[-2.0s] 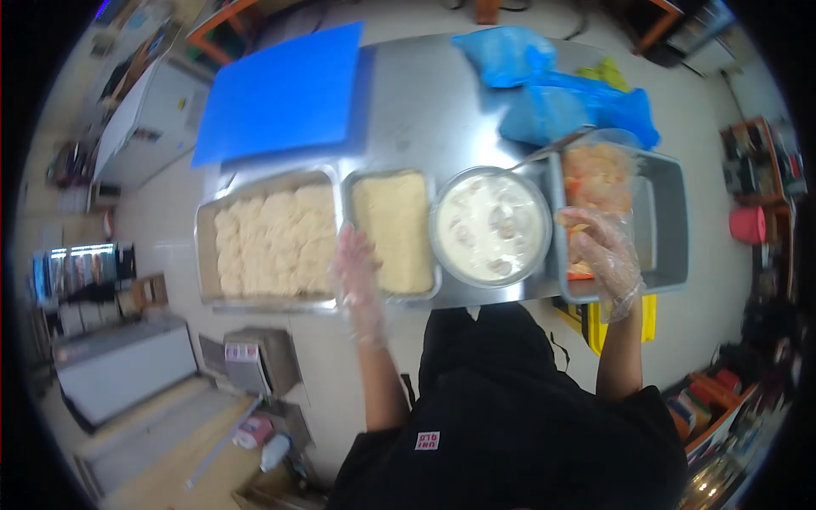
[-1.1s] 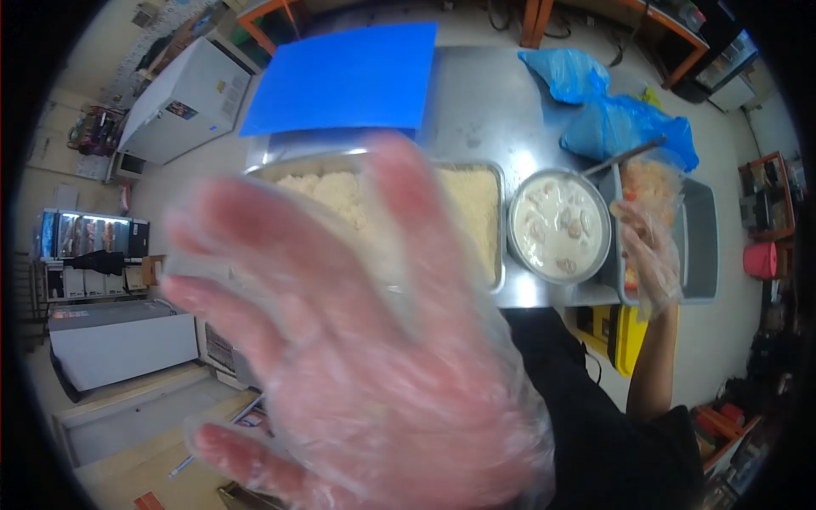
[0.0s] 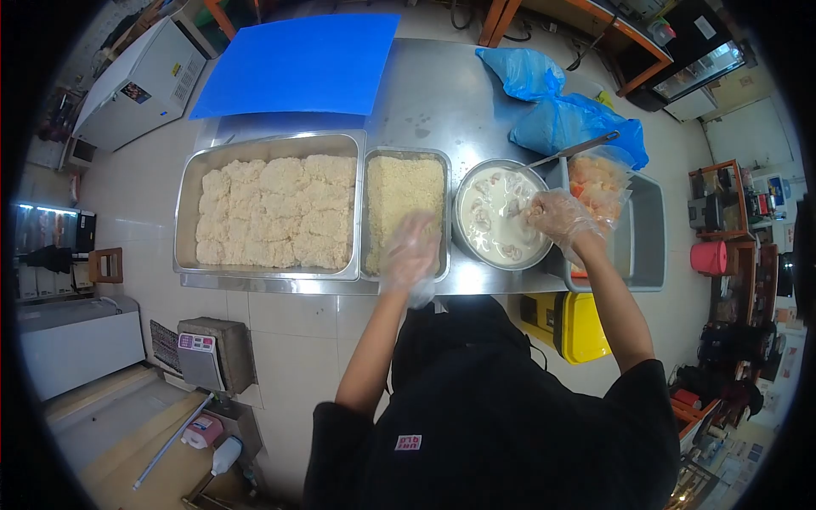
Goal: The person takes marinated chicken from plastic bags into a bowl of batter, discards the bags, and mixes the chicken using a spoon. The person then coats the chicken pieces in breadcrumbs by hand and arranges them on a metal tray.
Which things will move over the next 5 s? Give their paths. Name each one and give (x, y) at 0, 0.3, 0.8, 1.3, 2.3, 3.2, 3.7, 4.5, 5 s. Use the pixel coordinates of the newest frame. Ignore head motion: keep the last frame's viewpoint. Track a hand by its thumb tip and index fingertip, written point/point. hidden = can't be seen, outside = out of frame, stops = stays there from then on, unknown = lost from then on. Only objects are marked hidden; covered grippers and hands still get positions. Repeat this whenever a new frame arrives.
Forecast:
chicken piece: (515, 210) (515, 207) (517, 219) (506, 210) hidden (508, 211) (518, 200) stops
left hand: (435, 235)/(427, 213) (431, 211)/(429, 188) (420, 264)/(408, 236) unknown
right hand: (531, 221)/(537, 212) (532, 204)/(542, 194) (522, 225)/(527, 211) (534, 202)/(528, 210) (503, 212)/(504, 203) (531, 220)/(523, 207) (545, 207)/(539, 193) (553, 192)/(551, 176) (550, 200)/(547, 184)

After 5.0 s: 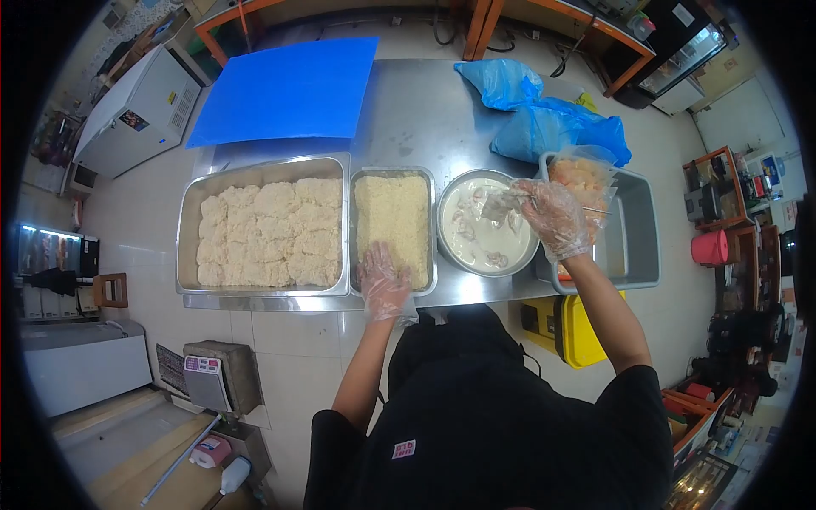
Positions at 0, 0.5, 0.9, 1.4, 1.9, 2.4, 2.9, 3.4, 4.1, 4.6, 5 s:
chicken piece: (501, 204) (500, 202) (502, 203) (411, 186) (391, 207) (391, 207) (391, 207) hidden hidden hidden hidden
left hand: (405, 271)/(381, 242) (401, 272)/(382, 240) (402, 272)/(380, 242) (419, 269)/(363, 248) (396, 262)/(376, 252) (382, 240)/(363, 229) (393, 249)/(372, 234) (395, 216)/(372, 201) (399, 247)/(381, 234) (399, 235)/(376, 217) (417, 191)/(383, 170)
right hand: (524, 204)/(519, 189) (522, 202)/(519, 186) (520, 202)/(515, 187) (424, 189)/(417, 180) (481, 196)/(475, 180) (498, 194)/(493, 180) stops

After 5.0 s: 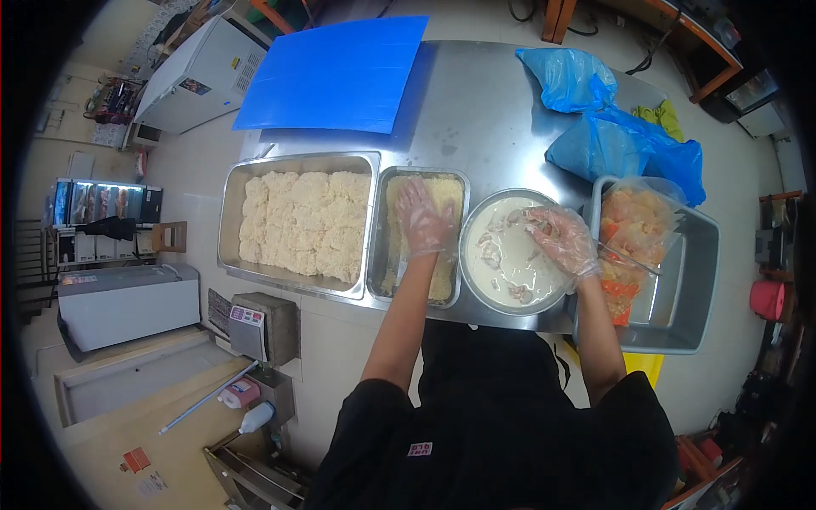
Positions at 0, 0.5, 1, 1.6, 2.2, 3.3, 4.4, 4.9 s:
chicken piece: hidden hidden (411, 225) (425, 195) hidden (405, 248) (264, 263) hidden
left hand: (450, 201)/(414, 175) (436, 243)/(435, 205) (422, 235)/(423, 212) (440, 209)/(435, 185) (436, 214)/(417, 191) (413, 257)/(401, 235) (277, 263)/(274, 261) (264, 243)/(260, 244)
right hand: (532, 230)/(531, 213) (534, 231)/(533, 214) (539, 234)/(538, 216) (535, 234)/(534, 217) (539, 233)/(538, 214) (540, 235)/(539, 215) (568, 253)/(565, 230) (562, 251)/(562, 229)

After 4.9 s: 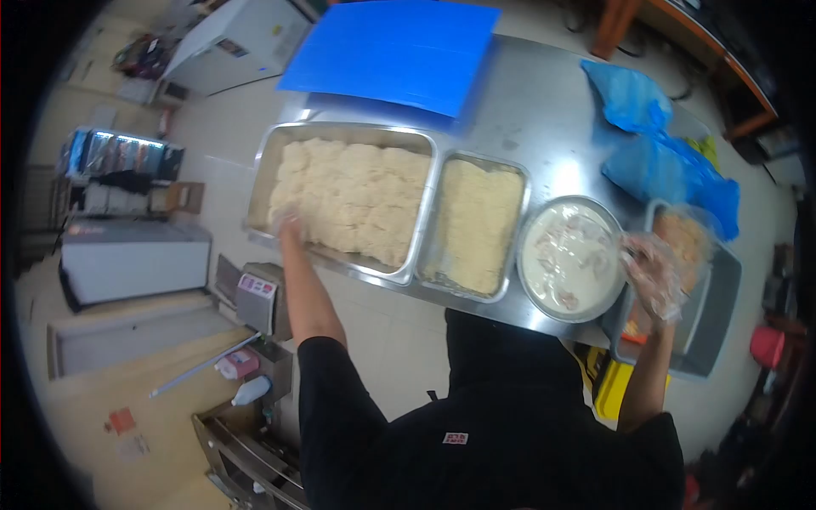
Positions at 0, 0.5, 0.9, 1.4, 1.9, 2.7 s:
left hand: (296, 211)/(291, 212) (341, 191)/(309, 174) (486, 239)/(464, 209) (538, 297)/(513, 230) (536, 243)/(519, 218) (545, 254)/(533, 240)
right hand: (623, 263)/(626, 242) (609, 280)/(610, 262) (568, 260)/(599, 211) unknown

